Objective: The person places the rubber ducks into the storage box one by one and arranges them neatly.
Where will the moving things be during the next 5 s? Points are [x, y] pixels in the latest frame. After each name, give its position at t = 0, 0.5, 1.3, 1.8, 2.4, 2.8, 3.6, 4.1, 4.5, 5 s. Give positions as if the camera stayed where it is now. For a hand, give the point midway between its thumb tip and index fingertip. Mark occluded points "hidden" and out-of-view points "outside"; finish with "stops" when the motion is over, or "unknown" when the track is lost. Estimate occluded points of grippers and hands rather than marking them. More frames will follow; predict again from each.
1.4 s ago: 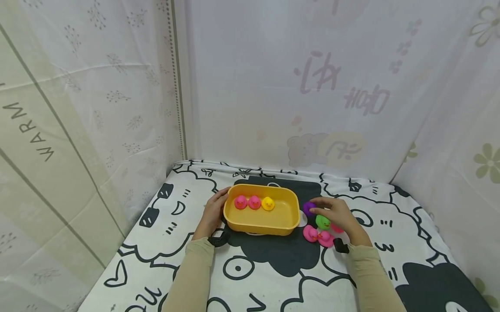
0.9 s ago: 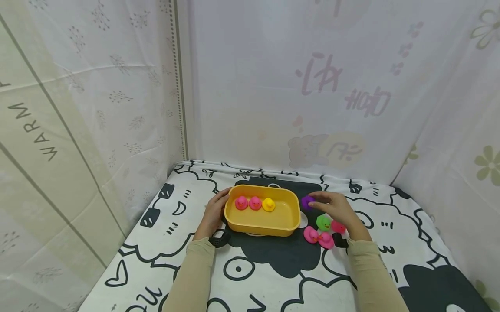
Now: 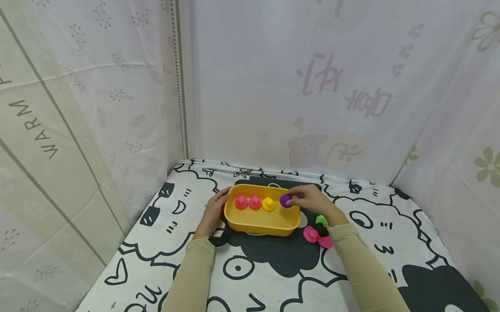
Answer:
right hand: [280, 201] [275, 203] [274, 206] [274, 206] [274, 204] [278, 201] [305, 205] [317, 214] [317, 217] [318, 222]

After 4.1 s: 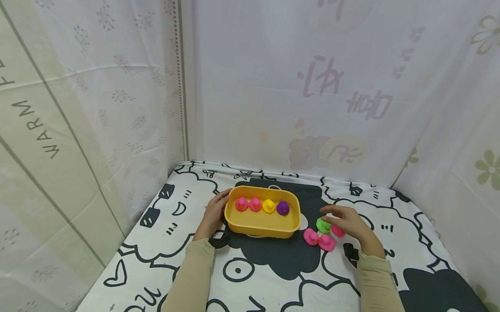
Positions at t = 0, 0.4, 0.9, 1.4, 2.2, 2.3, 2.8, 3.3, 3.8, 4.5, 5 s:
green rubber duck: [323, 225] [323, 225] [323, 225] [324, 225] [323, 225] [323, 224] [323, 224] [322, 219] [317, 215] [290, 202] [262, 204]
right hand: [317, 216] [318, 219] [318, 224] [320, 225] [320, 226] [320, 225] [320, 224] [319, 219] [314, 215] [286, 201] [256, 204]

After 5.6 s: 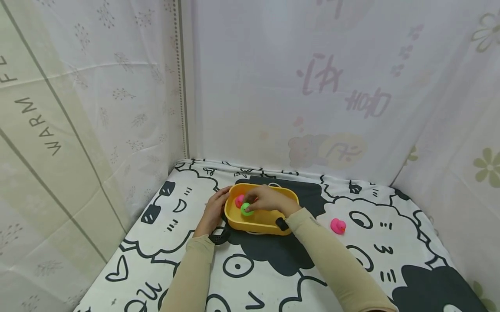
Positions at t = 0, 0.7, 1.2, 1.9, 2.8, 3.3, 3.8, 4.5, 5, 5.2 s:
right hand: [238, 209] [233, 213] [233, 210] [246, 201] [287, 195] [321, 205] [336, 216] [335, 225] stops

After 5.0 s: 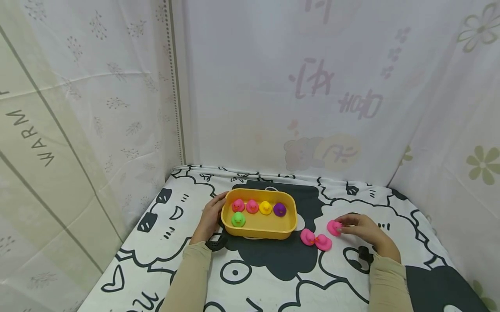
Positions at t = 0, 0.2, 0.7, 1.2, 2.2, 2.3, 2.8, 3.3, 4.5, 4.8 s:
pink rubber duck: [334, 228] [334, 228] [334, 228] [334, 227] [331, 217] [329, 215] [298, 207] [263, 212] [252, 222] [252, 222]
right hand: [332, 227] [331, 227] [330, 226] [331, 224] [328, 215] [325, 214] [294, 205] [256, 210] [244, 220] [243, 220]

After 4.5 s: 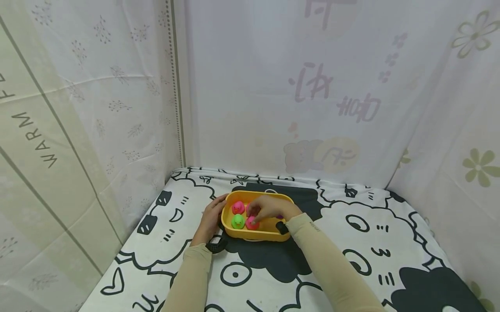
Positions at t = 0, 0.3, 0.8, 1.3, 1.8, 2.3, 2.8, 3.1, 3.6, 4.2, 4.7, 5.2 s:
right hand: [244, 221] [243, 222] [244, 218] [250, 217] [260, 217] [279, 217] [291, 219] [297, 222] [306, 230] [308, 236] [307, 239] [303, 238]

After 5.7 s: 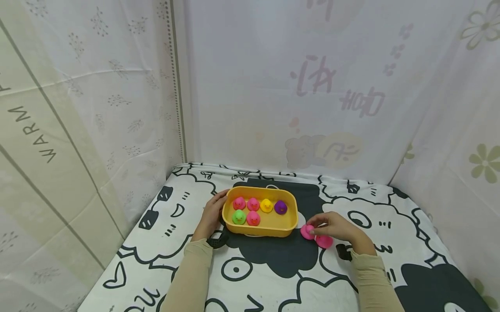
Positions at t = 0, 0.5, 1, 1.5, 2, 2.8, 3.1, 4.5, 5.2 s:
pink rubber duck: [308, 231] [310, 223] [308, 209] [288, 207] [273, 218] [266, 222] stops
right hand: [304, 230] [306, 221] [303, 208] [282, 206] [266, 215] [259, 223] [260, 224] [302, 218] [317, 234]

